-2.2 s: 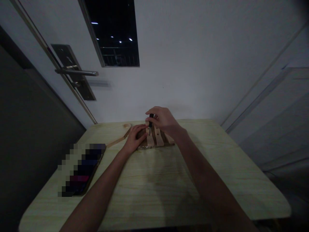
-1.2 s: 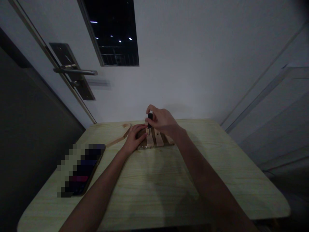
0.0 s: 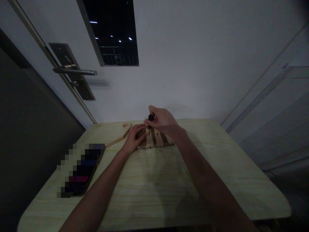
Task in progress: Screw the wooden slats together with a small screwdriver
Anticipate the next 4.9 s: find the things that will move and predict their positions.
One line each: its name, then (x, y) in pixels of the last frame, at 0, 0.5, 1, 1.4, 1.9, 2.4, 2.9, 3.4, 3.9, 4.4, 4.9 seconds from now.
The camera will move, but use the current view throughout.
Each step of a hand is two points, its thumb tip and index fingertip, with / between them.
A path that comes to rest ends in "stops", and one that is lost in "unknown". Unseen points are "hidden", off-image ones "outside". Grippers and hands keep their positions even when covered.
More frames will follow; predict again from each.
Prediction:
right hand: (146, 122)/(149, 118) (147, 122)/(144, 116) (146, 122)/(143, 118) (149, 118)/(145, 115) (145, 120)/(145, 118) (148, 119)/(142, 115) (146, 120)/(146, 118) (150, 122)/(146, 117) (150, 123)/(146, 119) (145, 122)/(146, 118) (148, 119)/(147, 120)

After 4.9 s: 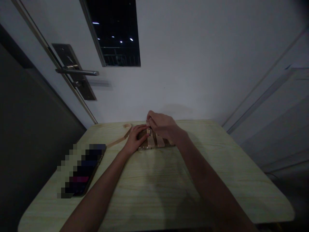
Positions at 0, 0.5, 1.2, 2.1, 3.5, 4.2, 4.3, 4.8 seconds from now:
right hand: (150, 120)/(148, 121) (144, 123)/(145, 125) (152, 121)/(143, 118) (152, 121)/(144, 116) (145, 123)/(147, 121) (147, 121)/(148, 117) (146, 122)/(148, 118) (145, 122)/(148, 121)

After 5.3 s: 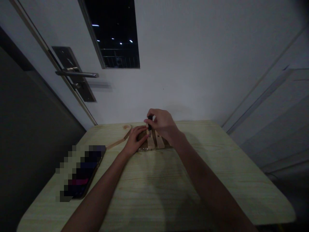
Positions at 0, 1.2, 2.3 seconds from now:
right hand: (145, 121)/(147, 120) (151, 123)/(149, 120) (146, 124)/(149, 119)

